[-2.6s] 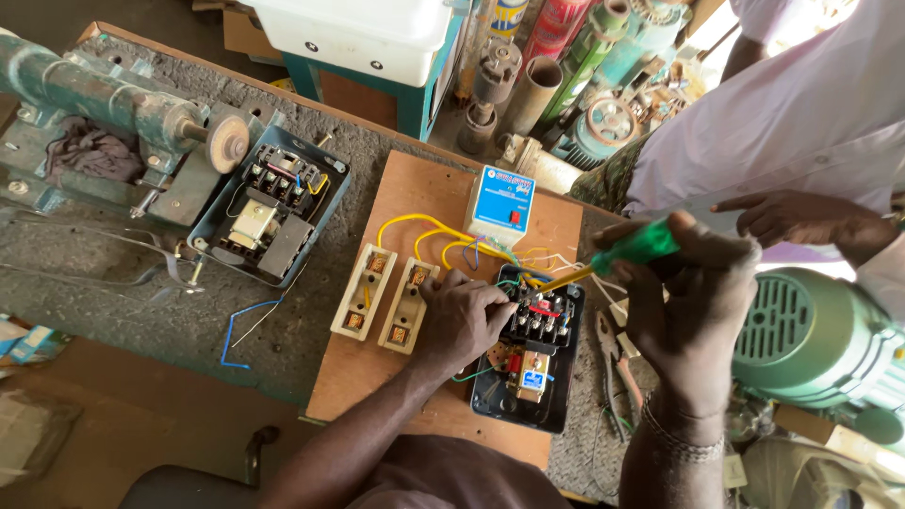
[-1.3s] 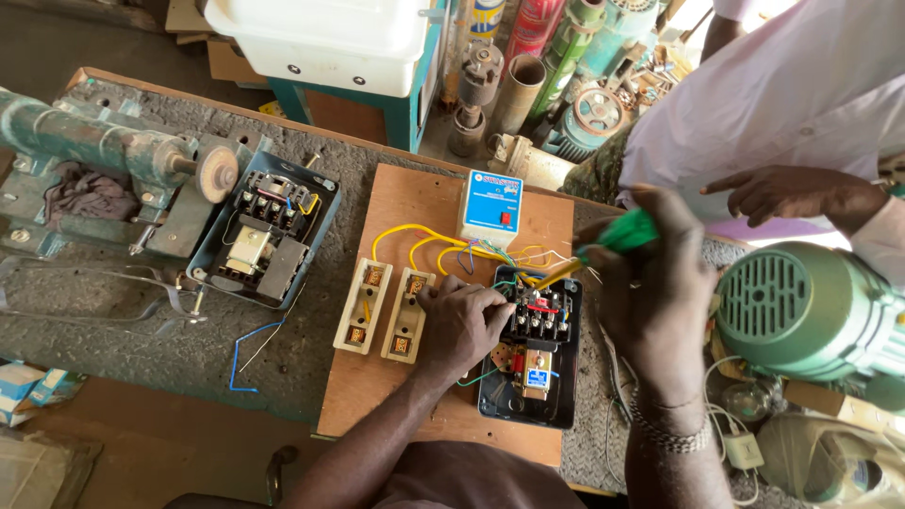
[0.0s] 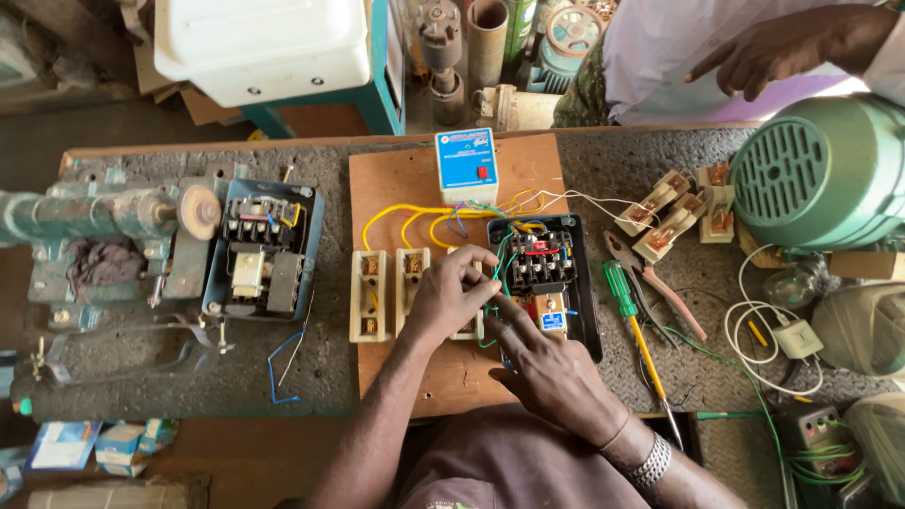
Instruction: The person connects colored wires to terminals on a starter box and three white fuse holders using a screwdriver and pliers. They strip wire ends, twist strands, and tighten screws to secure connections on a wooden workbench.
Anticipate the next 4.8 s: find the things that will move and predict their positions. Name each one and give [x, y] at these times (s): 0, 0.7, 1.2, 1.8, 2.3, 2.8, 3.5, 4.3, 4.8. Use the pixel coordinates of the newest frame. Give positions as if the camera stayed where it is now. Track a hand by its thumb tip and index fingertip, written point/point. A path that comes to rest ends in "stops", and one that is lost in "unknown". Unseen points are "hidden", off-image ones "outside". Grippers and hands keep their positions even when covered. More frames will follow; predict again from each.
thin green wire: [496, 280] [500, 287] [498, 289] [501, 265] [506, 243] [505, 223] [479, 258] [495, 258] [497, 250]
left hand: [495, 285]/[491, 264] [494, 281]/[497, 275] [490, 282]/[492, 276] [503, 289]/[493, 255] [499, 292]/[497, 273] [489, 254]/[488, 266] [486, 333]/[485, 336] [490, 370]/[482, 368] [494, 356]/[488, 329]
right hand: [499, 376]/[486, 316] [498, 338]/[502, 305] [498, 341]/[501, 305] [533, 340]/[515, 320] [515, 352]/[497, 327] [551, 343]/[543, 326] [489, 260]/[493, 254] [505, 263]/[511, 260] [506, 245]/[511, 245]

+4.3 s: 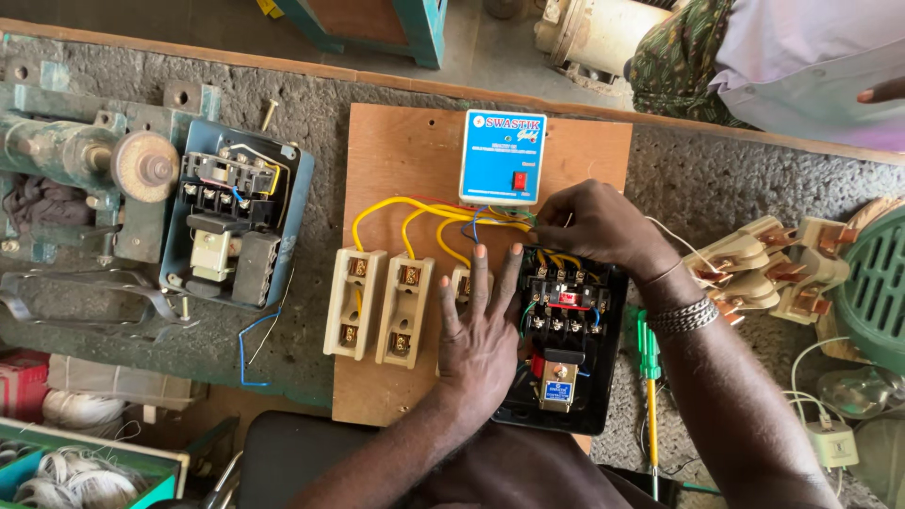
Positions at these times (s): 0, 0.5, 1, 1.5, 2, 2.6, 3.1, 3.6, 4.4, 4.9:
thin green wire: [526, 221] [531, 210] [530, 204] [527, 196] [547, 178] [555, 173] [562, 174] [567, 172] [555, 175] [558, 169]
left hand: [492, 342]/[484, 336] [499, 333]/[500, 300] [496, 336]/[481, 328] [487, 326]/[475, 319] [495, 307]/[476, 294] [495, 304]/[490, 290] [482, 309]/[489, 298] [517, 281]/[519, 249] [520, 368]/[496, 352] [518, 346]/[524, 316]
right hand: [537, 233]/[545, 228] [543, 209]/[549, 209] [537, 202]/[540, 200] [535, 202]/[543, 198] [551, 178]/[557, 178] [555, 180]/[558, 181] [562, 184]/[564, 175] [567, 179]/[568, 180] [556, 181]/[558, 172] [563, 174]/[568, 168]

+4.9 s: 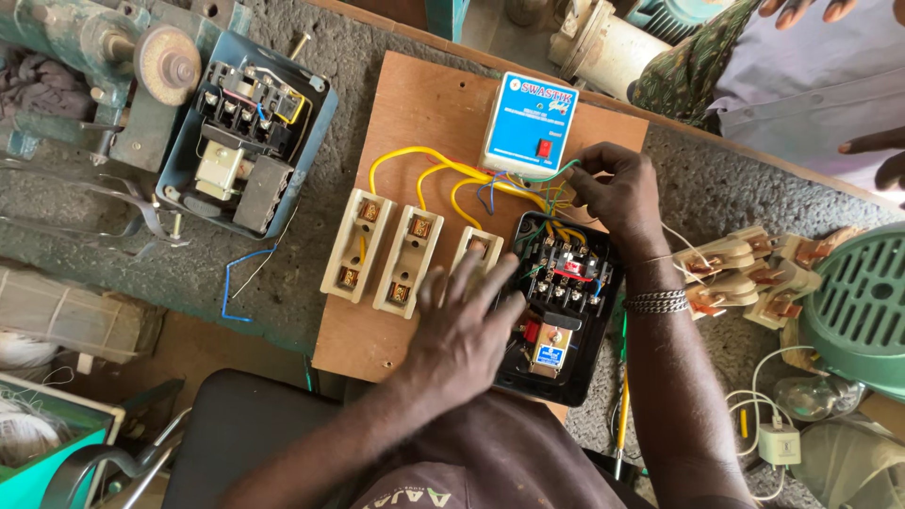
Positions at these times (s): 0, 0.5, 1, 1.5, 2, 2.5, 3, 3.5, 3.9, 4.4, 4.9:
thin green wire: [566, 168] [571, 159] [554, 195] [557, 189] [542, 182] [565, 178] [588, 174] [613, 169] stops
pair of thin white wires: [679, 238] [636, 218] [605, 204] [604, 192] [631, 157] [632, 194] [617, 195] [569, 174] [579, 166] [549, 102] [544, 106]
thin yellow wire: hidden hidden [589, 181] [589, 181] [589, 181] [589, 181] [589, 181] [589, 181] [619, 161] [598, 173] [592, 172]
left hand: [506, 329]/[516, 300] [550, 212]/[566, 149] [485, 225]/[497, 219] [488, 231]/[504, 218] [504, 216]/[524, 200] [548, 171]/[547, 170] [533, 180]/[533, 185] [534, 186]/[525, 183] [561, 175]/[571, 142] [518, 68]/[523, 48] [502, 57]/[514, 42]
right hand: [570, 173]/[575, 168] [579, 180]/[591, 151] [593, 215]/[584, 191] [616, 196]/[613, 192] [668, 143]/[672, 148] [708, 204]/[712, 196] [641, 176]/[640, 151] [579, 176]/[581, 165] [603, 173]/[605, 160] [609, 175]/[607, 174] [599, 174]/[604, 176]

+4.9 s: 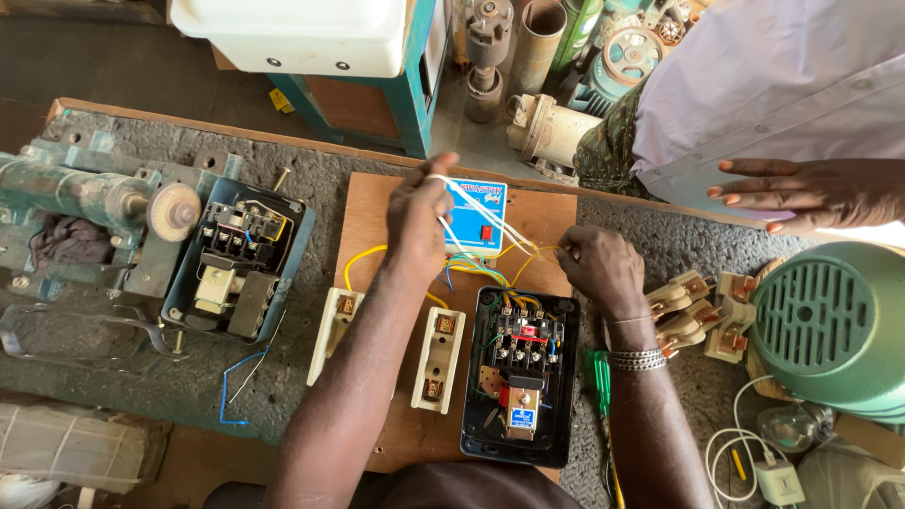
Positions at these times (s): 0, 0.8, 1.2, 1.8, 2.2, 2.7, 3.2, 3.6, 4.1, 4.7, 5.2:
pliers with reddish handle: [613, 353] [613, 353] [613, 353] [613, 353] [613, 353] [613, 353] [613, 353] [613, 353] [613, 353] [635, 365] [648, 372]
pair of thin white wires: [478, 208] [477, 215] [488, 202] [487, 204] [476, 205] [591, 231] [644, 207] [654, 216] [642, 274] [595, 313] [566, 325]
left hand: [448, 169]/[457, 156] [470, 208]/[479, 200] [480, 195]/[486, 193] [484, 200]/[485, 197] [468, 196]/[469, 196] [505, 254]/[513, 214] [569, 273]/[579, 244] [572, 250]/[563, 246] [609, 336]/[628, 238] [586, 314]/[584, 308] [568, 337]/[562, 332]
right hand: [557, 246]/[562, 248] [572, 240]/[571, 224] [552, 266]/[557, 261] [521, 265]/[522, 257] [565, 243]/[565, 244] [661, 191]/[666, 191] [791, 183]/[806, 181] [830, 188]/[850, 188] [684, 288]/[687, 288] [611, 324]/[622, 307] [626, 419]/[648, 400]

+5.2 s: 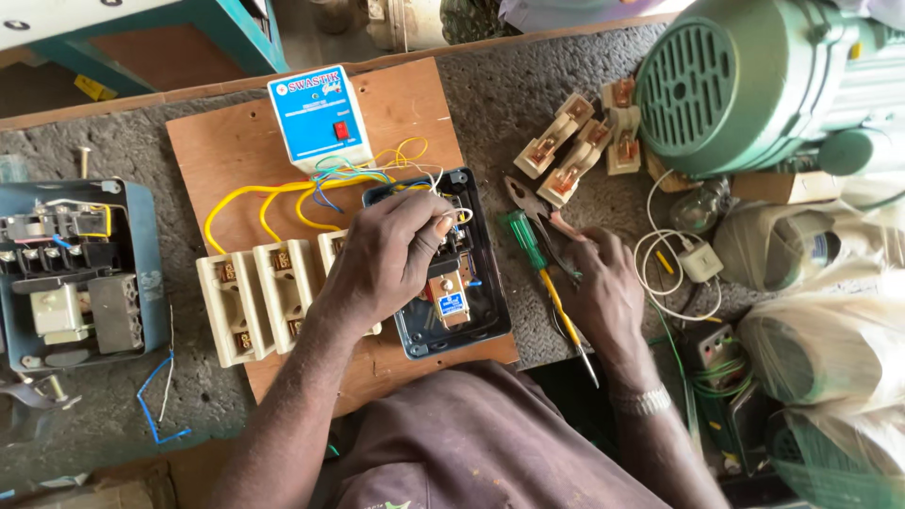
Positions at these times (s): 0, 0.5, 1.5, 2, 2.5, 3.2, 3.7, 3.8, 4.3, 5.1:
pliers with reddish handle: [549, 222] [560, 224] [505, 297] [501, 291] [495, 284] [502, 277] [509, 268] [509, 268] [510, 274] [524, 275]
pair of thin white wires: [447, 206] [444, 200] [448, 211] [444, 210] [444, 206] [439, 193] [427, 186] [427, 186] [436, 217] [445, 205]
left hand: [452, 218]/[447, 216] [448, 221]/[445, 221] [462, 235]/[464, 225] [455, 242]/[460, 229] [456, 237]/[463, 230] [469, 227]/[465, 226] [490, 243]/[467, 238] [505, 263]/[465, 249] [517, 265]/[457, 284] [532, 277]/[461, 266]
right hand: [554, 276]/[568, 250] [574, 246]/[589, 256] [535, 391]/[489, 345] [522, 384]/[485, 342] [506, 370]/[473, 309] [507, 360]/[475, 317] [521, 343]/[508, 327] [524, 335]/[512, 322] [501, 353]/[481, 334] [533, 366]/[492, 316]

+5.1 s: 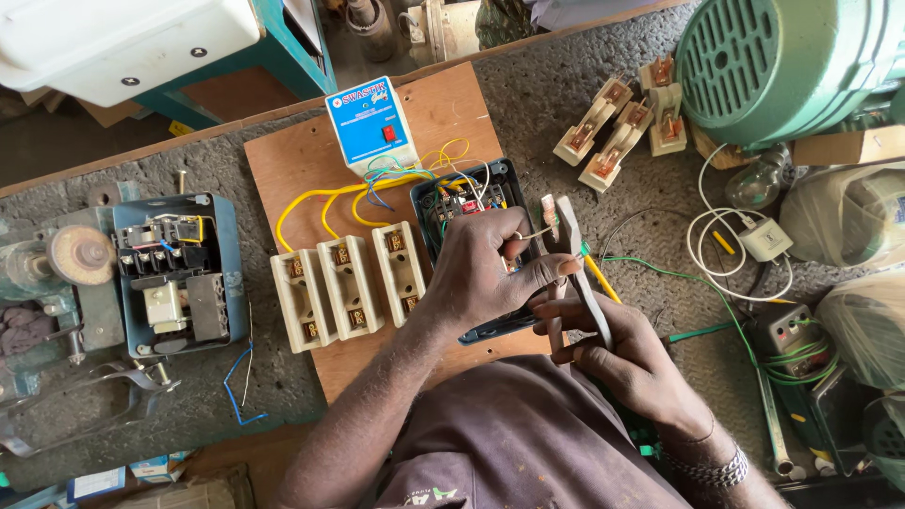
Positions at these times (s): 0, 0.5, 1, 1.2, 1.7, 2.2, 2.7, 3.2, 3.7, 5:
pliers with reddish handle: [571, 269] [583, 254] [682, 221] [652, 219] [629, 190] [567, 257] [570, 238] [548, 211] [525, 206] [541, 220]
pair of thin white wires: [489, 205] [487, 210] [490, 207] [495, 218] [520, 241] [518, 228] [485, 182] [501, 180] [487, 159] [497, 179]
left hand: [578, 268]/[508, 263] [576, 249]/[509, 269] [559, 253]/[551, 248] [562, 274]/[567, 246] [553, 250]/[548, 249] [545, 224]/[532, 224] [543, 223]/[513, 230] [536, 196]/[546, 159] [512, 175]/[514, 131] [548, 231]/[491, 206]
right hand: [586, 362]/[542, 313] [571, 337]/[559, 329] [589, 282]/[601, 256] [571, 268]/[584, 246] [590, 250]/[580, 247] [557, 315]/[538, 293] [557, 293]/[559, 289] [539, 259]/[528, 271] [517, 251]/[510, 266] [537, 270]/[531, 239]

